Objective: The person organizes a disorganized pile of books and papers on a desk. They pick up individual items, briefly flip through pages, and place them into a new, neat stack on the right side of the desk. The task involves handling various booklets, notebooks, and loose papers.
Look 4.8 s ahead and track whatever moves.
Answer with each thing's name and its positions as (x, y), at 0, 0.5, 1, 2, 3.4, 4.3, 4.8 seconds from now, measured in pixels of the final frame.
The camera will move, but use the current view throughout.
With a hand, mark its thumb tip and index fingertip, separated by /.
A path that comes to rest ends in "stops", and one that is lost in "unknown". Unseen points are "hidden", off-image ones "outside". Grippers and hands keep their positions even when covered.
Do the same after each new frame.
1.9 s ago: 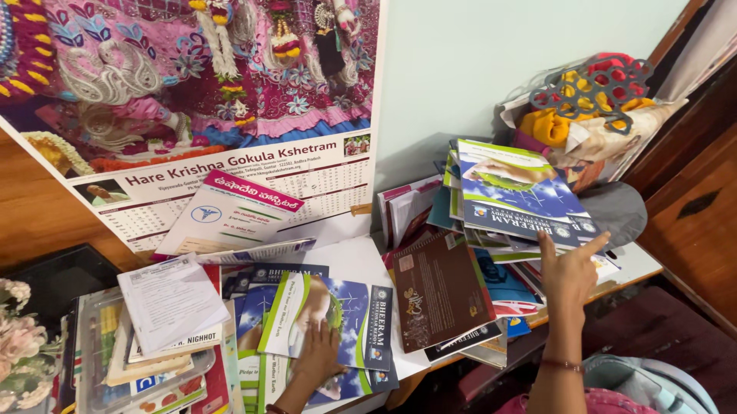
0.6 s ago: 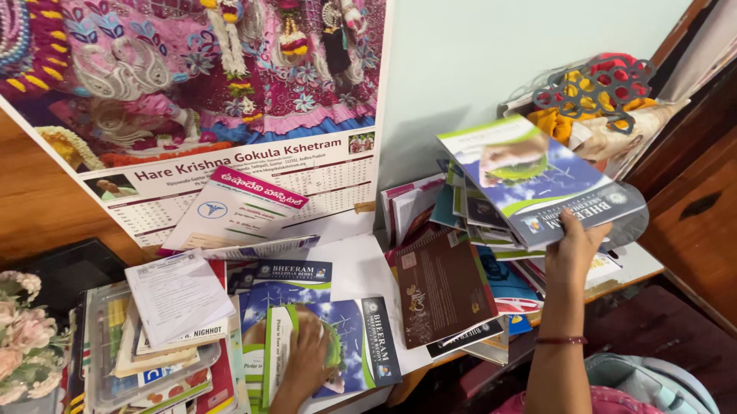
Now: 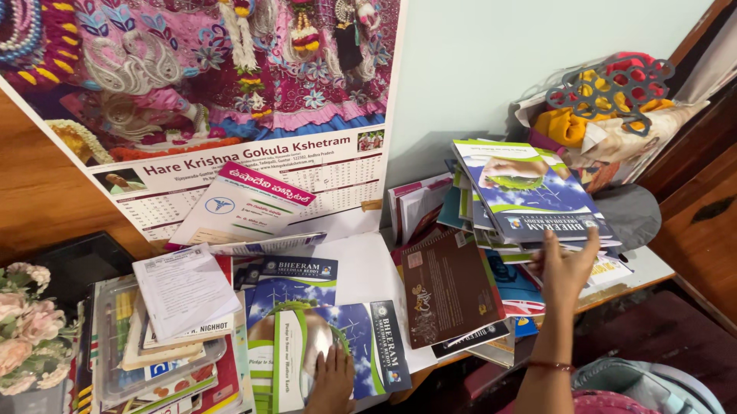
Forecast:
blue-green Bheeram notebook: (341, 354) (351, 319) (448, 253) (552, 197) (573, 206) (573, 206) hidden
white and pink hospital folder: (242, 209) (242, 209) (242, 209) (242, 209) (309, 244) (430, 219) (547, 190)
small books with white printed sheet on top: (187, 293) (187, 293) (187, 293) (187, 293) (187, 293) (277, 276) (267, 290)
left hand: (352, 404)/(346, 356) (336, 331)/(344, 320) (409, 286)/(421, 272) (267, 262)/(261, 238) (307, 249)/(300, 251) (356, 271)/(357, 277) (322, 318)/(320, 301)
right hand: (547, 234)/(593, 229) (435, 310)/(416, 326) (523, 301)/(523, 266) (499, 230)/(536, 211) (407, 242)/(372, 252) (510, 273)/(518, 258) (594, 221)/(637, 221)

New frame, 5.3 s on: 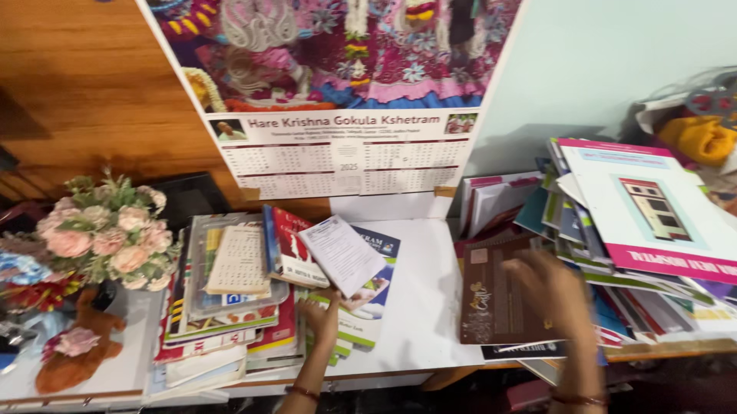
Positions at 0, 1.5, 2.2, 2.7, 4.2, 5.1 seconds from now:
small books with white printed sheet on top: (322, 253) (363, 272) (367, 284) (489, 236) (719, 197) (706, 184)
left hand: (341, 291)/(317, 288) (368, 323)/(372, 327) (360, 288)/(346, 279) (461, 245)/(454, 222) (610, 195)/(574, 176) (537, 224)/(509, 198)
right hand: (511, 270)/(522, 258) (389, 284)/(401, 276) (386, 315)/(392, 310) (501, 270)/(525, 243) outside outside

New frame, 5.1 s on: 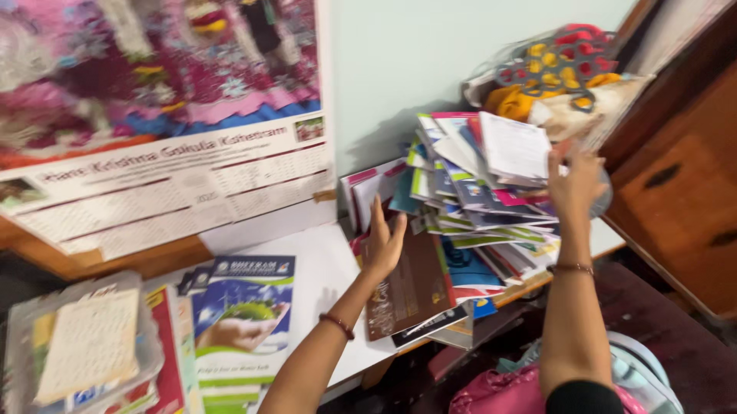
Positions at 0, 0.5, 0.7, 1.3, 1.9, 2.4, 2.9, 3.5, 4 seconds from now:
blue-green Bheeram notebook: (245, 319) (251, 324) (249, 328) (323, 301) (327, 302) (335, 289) (325, 285) stops
blue-green Bheeram notebook: hidden hidden hidden (229, 340) (229, 340) (229, 340) (229, 340) (226, 334) (241, 319)
left hand: (403, 220)/(377, 201) (269, 352)/(230, 350) (258, 363)/(223, 359) (298, 385)/(274, 353) (316, 358)/(293, 346) (344, 356)/(333, 329) (327, 341)/(308, 320) (275, 353)/(247, 340) (273, 326)/(272, 331)
right hand: (549, 157)/(568, 148) (313, 347)/(314, 337) (278, 357)/(285, 365) (367, 311)/(370, 311) (367, 340)/(379, 331) (411, 320)/(414, 329) (376, 345)/(384, 342) (330, 352)/(338, 334) outside/(269, 362)

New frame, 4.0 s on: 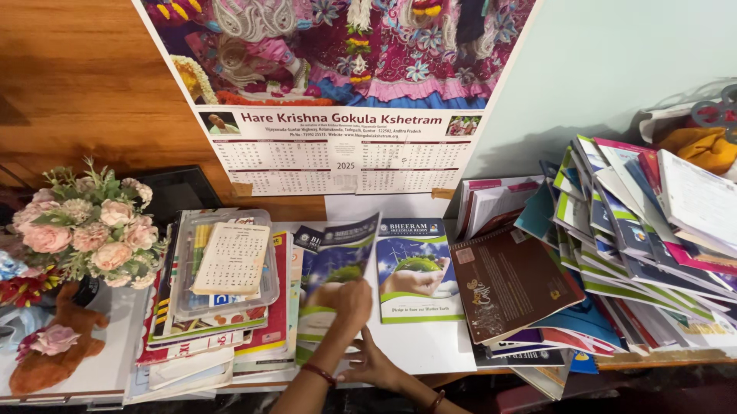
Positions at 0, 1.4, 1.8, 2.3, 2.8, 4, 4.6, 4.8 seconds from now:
blue-green Bheeram notebook: (340, 274) (425, 263) stops
clear plastic case with small worn book on top: (227, 263) (227, 263) (222, 263) (223, 263) (270, 265) (398, 271) (503, 296) (486, 299)
notebook bundle with basketball cover: (213, 305) (213, 305) (210, 302) (210, 298) (260, 299) (328, 261) (354, 258) (354, 258)
purple spiral notebook: hidden hidden hidden hidden hidden (271, 259) (274, 241) (274, 241)
red and yellow booklets: (276, 305) (276, 305) (261, 318) (261, 320) (312, 329) hidden hidden hidden
left hand: (363, 290)/(360, 295) (330, 299)/(312, 279) (163, 324)/(124, 338) (168, 324)/(152, 326) (228, 337)/(197, 331) (334, 317)/(288, 292) (434, 329)/(413, 294) (450, 320)/(436, 298)
right hand: (344, 376)/(356, 320) (342, 324)/(340, 333) (284, 305)/(287, 318) (272, 323)/(280, 307) (323, 321)/(327, 304) (430, 289)/(425, 282) (532, 323)/(544, 315) (532, 330)/(535, 311)

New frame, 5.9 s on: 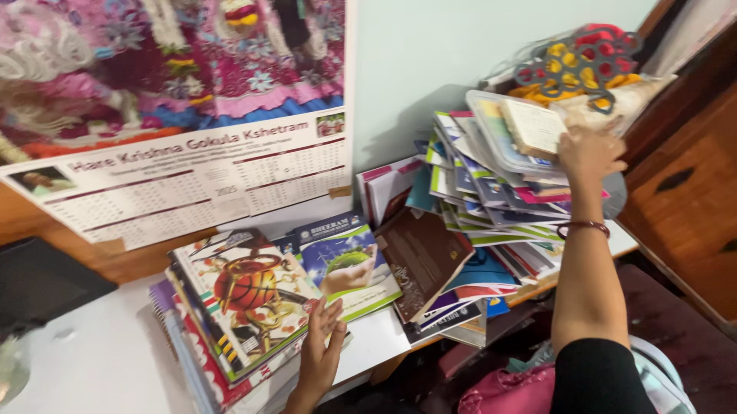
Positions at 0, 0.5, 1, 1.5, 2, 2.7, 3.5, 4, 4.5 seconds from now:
notebook bundle with basketball cover: (245, 293) (244, 309) (256, 306) (311, 267) (546, 103) (540, 113) (512, 123) stops
notebook bundle with yellow footballer cover: hidden hidden hidden (242, 304) (242, 304) (242, 304) (259, 304) (248, 317) (262, 315)
left hand: (341, 323)/(325, 298) (262, 342)/(217, 337) (249, 344)/(228, 344) (302, 330)/(291, 316) (507, 149)/(488, 139) (473, 177)/(445, 153) (252, 339)/(210, 336) (225, 344)/(202, 349) (240, 338)/(233, 334)
right hand: (569, 133)/(580, 136) (315, 286)/(321, 270) (301, 324)/(311, 317) (374, 289)/(382, 266) (603, 142)/(600, 140) (600, 134)/(615, 125) (299, 330)/(304, 326) (293, 341)/(298, 331) (310, 345)/(313, 338)

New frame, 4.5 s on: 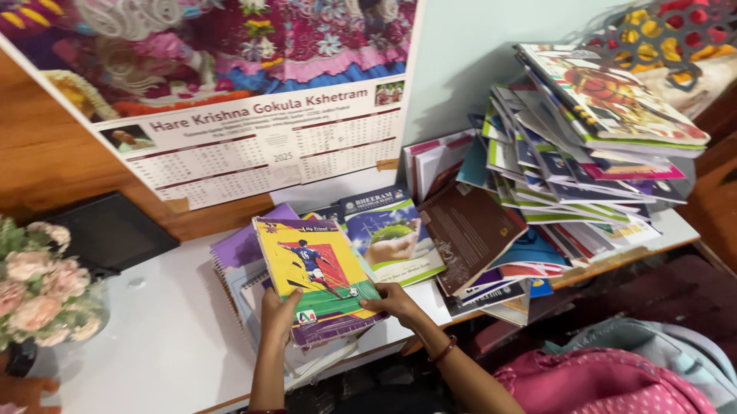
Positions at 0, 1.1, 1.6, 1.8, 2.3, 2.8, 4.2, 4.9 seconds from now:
notebook bundle with yellow footballer cover: (316, 273) (607, 96) (613, 69) (616, 67) (621, 74) (621, 74) (621, 74) hidden
white Hindi copybook and papers bundle: (276, 334) (276, 334) (276, 334) (276, 334) (276, 334) (312, 301) (437, 212) (644, 74)
left hand: (300, 289)/(293, 285) (530, 163)/(513, 115) (583, 97)/(563, 69) (587, 92)/(565, 71) (444, 219)/(427, 195) (305, 307)/(258, 305) (408, 239)/(389, 210) (383, 250)/(369, 233)
right hand: (362, 303)/(363, 298) (645, 179)/(649, 158) (677, 92)/(677, 111) (693, 79)/(691, 94) (551, 181)/(560, 159) (353, 286)/(353, 283) (486, 264)/(495, 237) (651, 96)/(648, 78)

